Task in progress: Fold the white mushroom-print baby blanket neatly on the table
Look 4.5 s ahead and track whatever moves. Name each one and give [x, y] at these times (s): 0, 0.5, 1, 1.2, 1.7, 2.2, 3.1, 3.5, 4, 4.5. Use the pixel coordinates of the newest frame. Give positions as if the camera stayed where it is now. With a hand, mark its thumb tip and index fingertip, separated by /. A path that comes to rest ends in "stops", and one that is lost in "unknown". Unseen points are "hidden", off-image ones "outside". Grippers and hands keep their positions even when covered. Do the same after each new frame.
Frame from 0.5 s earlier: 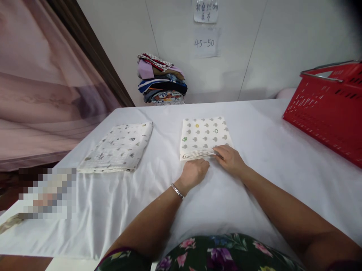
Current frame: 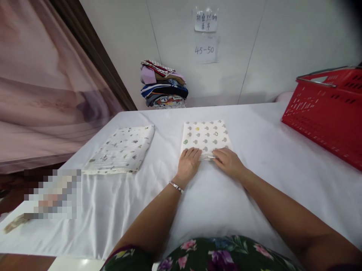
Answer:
left hand: [200, 160]/[203, 152] [195, 157]/[200, 155] [189, 156]/[194, 151] [190, 154]/[194, 152] [188, 153]/[193, 151] [189, 158]/[197, 151] [201, 159]/[205, 153] stops
right hand: [215, 158]/[212, 156] [217, 160]/[211, 156] [229, 156]/[218, 151] [228, 156]/[219, 151] [227, 155]/[218, 151] [227, 158]/[218, 155] [228, 158]/[218, 155] [225, 133]/[224, 128] [217, 124]/[221, 120] [195, 135]/[194, 128]

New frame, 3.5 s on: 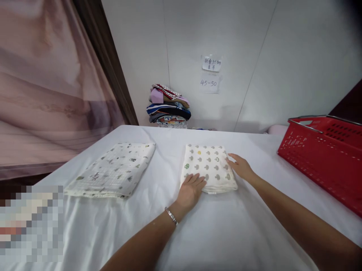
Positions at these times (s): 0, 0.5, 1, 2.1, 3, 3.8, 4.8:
left hand: [202, 188]/[207, 183] [202, 186]/[206, 184] [202, 187]/[207, 184] [203, 187]/[206, 185] [202, 188]/[207, 184] [202, 189]/[206, 185] [228, 218]/[229, 213]
right hand: [227, 161]/[226, 155] [219, 150]/[222, 146] [197, 159]/[196, 151] [183, 163]/[183, 154] [206, 157]/[208, 151] [224, 172]/[231, 163] [213, 187]/[209, 175]

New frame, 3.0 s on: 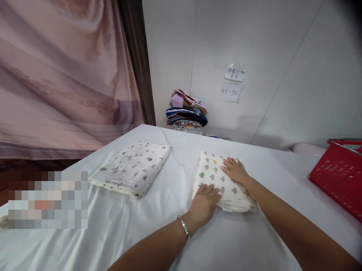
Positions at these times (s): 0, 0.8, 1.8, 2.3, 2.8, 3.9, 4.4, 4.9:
white mushroom-print baby blanket: [223, 179] [223, 179] [223, 179] [223, 179] [223, 179] [221, 201] [214, 201] [216, 202]
left hand: [216, 202]/[222, 198] [216, 203]/[221, 200] [247, 246]/[247, 240] [204, 170]/[203, 162] [202, 163]/[205, 160] [186, 173]/[177, 162] [204, 188]/[201, 176] [193, 185]/[185, 173]
right hand: [222, 168]/[224, 161] [243, 189]/[251, 180] [229, 203]/[224, 189] unknown

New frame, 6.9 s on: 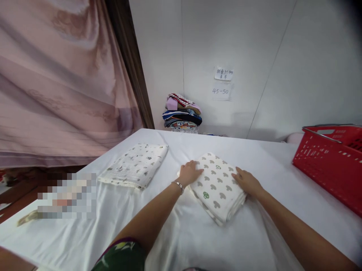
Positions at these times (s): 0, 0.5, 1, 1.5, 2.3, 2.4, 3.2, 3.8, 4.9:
white mushroom-print baby blanket: [215, 184] [218, 197] [219, 199] [218, 196] [201, 182] [201, 181] [201, 182] [200, 184] [201, 181]
left hand: [202, 171]/[197, 164] [194, 194]/[186, 191] [214, 175]/[208, 164] [212, 174]/[206, 163] [187, 165]/[179, 161] [186, 165]/[179, 162] [173, 198]/[175, 184] [168, 196]/[171, 186] [195, 176]/[191, 167]
right hand: [233, 174]/[235, 168] [230, 173]/[230, 166] [219, 179]/[221, 168] [217, 182]/[220, 172] [216, 183]/[219, 175] [216, 182]/[219, 174] [221, 213]/[214, 200] [223, 214]/[215, 203] [205, 194]/[202, 177]

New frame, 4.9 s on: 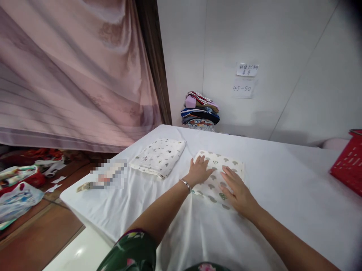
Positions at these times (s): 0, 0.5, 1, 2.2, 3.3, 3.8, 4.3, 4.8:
left hand: [213, 171]/[209, 162] [217, 162]/[212, 154] [218, 162]/[214, 154] [238, 174]/[237, 177] stops
right hand: [223, 189]/[220, 173] [218, 177]/[219, 166] [244, 165]/[241, 161] [245, 178]/[245, 178] [243, 179]/[243, 180] [244, 179]/[245, 181] [249, 177]/[249, 179] [245, 180]/[250, 184]

